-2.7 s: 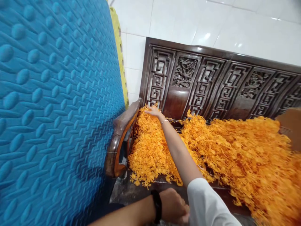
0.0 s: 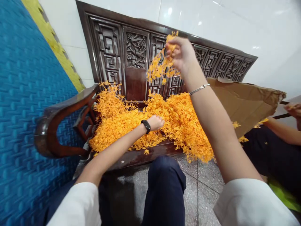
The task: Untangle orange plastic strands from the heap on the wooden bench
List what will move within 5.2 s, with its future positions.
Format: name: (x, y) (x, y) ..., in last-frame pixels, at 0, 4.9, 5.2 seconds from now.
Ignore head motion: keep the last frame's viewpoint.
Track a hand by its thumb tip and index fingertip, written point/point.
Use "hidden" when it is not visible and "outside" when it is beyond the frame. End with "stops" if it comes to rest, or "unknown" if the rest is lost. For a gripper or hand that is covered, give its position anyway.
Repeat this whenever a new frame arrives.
orange plastic branching sprig: (162, 64) (113, 125) (125, 123)
right hand: (172, 44)/(170, 43) (118, 129)/(120, 117) (136, 122)/(136, 117)

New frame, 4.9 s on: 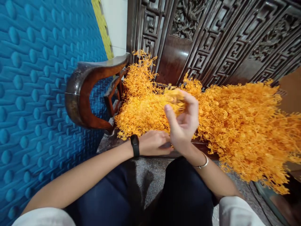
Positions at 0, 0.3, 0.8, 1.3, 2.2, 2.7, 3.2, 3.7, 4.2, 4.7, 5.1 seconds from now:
orange plastic branching sprig: (162, 102) (183, 103) (96, 62) (113, 104) (127, 140) (141, 149) (154, 156) (147, 146) (140, 143) (137, 141) (141, 146)
right hand: (169, 109)/(175, 91) (204, 105)/(217, 95) (140, 150)/(134, 136) (148, 147)/(139, 140) (156, 121)/(154, 114) (142, 140)/(140, 139) (138, 136)/(130, 138) (153, 115)/(149, 120) (152, 118)/(151, 122) (154, 122)/(154, 118) (152, 122)/(153, 121)

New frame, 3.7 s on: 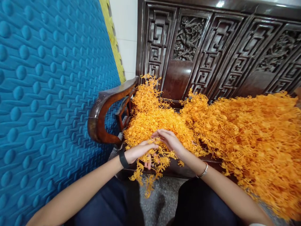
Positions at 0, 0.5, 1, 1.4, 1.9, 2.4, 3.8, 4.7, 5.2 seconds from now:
orange plastic branching sprig: (153, 162) (146, 159) (143, 156) (147, 162) (152, 171) (152, 163) (150, 165) (149, 166) (148, 176)
left hand: (160, 145)/(162, 147) (149, 133)/(151, 139) (147, 129)/(149, 132) (160, 145)/(159, 144) (163, 143)/(159, 147) (165, 143)/(162, 139) (166, 148)/(161, 148) (161, 136)/(158, 145) (163, 150)/(159, 159)
right hand: (158, 131)/(154, 135) (157, 134)/(156, 138) (159, 138)/(159, 134) (157, 138)/(158, 137) (184, 115)/(185, 116) (170, 122)/(167, 113) (169, 118)/(165, 110) (159, 124)/(161, 125) (170, 114)/(170, 111)

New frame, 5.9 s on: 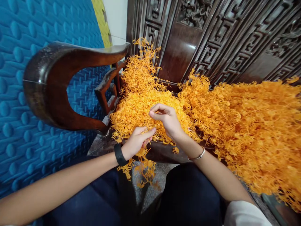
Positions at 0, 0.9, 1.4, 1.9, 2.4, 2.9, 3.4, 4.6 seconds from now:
orange plastic branching sprig: (142, 160) (142, 189) (144, 166) (141, 162) (150, 167) (148, 156) (143, 163) hidden
left hand: (159, 128)/(150, 140) (168, 158)/(158, 171) (163, 138)/(156, 140) (157, 128)/(151, 135) (159, 138)/(158, 148) (145, 122)/(155, 126) (151, 126)/(155, 141) unknown
right hand: (149, 112)/(153, 115) (176, 87)/(175, 89) (151, 128)/(150, 125) (148, 124)/(151, 126) (172, 102)/(169, 97) (146, 139)/(147, 132) (148, 124)/(149, 126) (146, 102)/(147, 104)

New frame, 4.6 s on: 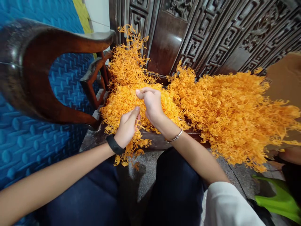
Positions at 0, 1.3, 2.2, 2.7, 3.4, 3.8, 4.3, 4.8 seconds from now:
orange plastic branching sprig: hidden (134, 146) (139, 142) (141, 142) (139, 157) (135, 147) (134, 152) (134, 141)
right hand: (137, 93)/(139, 95) (152, 102)/(155, 104) (145, 121)/(144, 119) (144, 121)/(148, 121) (172, 91)/(172, 90) (149, 99)/(145, 97) (144, 109)/(151, 110) (144, 94)/(149, 97)

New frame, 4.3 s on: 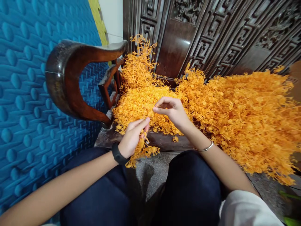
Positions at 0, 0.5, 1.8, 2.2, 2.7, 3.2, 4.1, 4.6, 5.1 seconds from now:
orange plastic branching sprig: (142, 148) (142, 138) (141, 139) (136, 140) (135, 139) (135, 138) (140, 148) (142, 143) (142, 141)
left hand: (152, 118)/(147, 131) (151, 106)/(147, 119) (140, 104)/(149, 109) (143, 104)/(145, 114) (147, 107)/(140, 120) (146, 108)/(140, 120) (150, 117)/(143, 131) (147, 113)/(153, 122) (153, 115)/(153, 119)
right hand: (152, 108)/(158, 109) (152, 95)/(157, 97) (154, 94)/(154, 94) (145, 109)/(147, 111) (152, 101)/(153, 102) (152, 99)/(153, 100) (166, 80)/(167, 83) (158, 99)/(155, 89) (162, 99)/(155, 94)

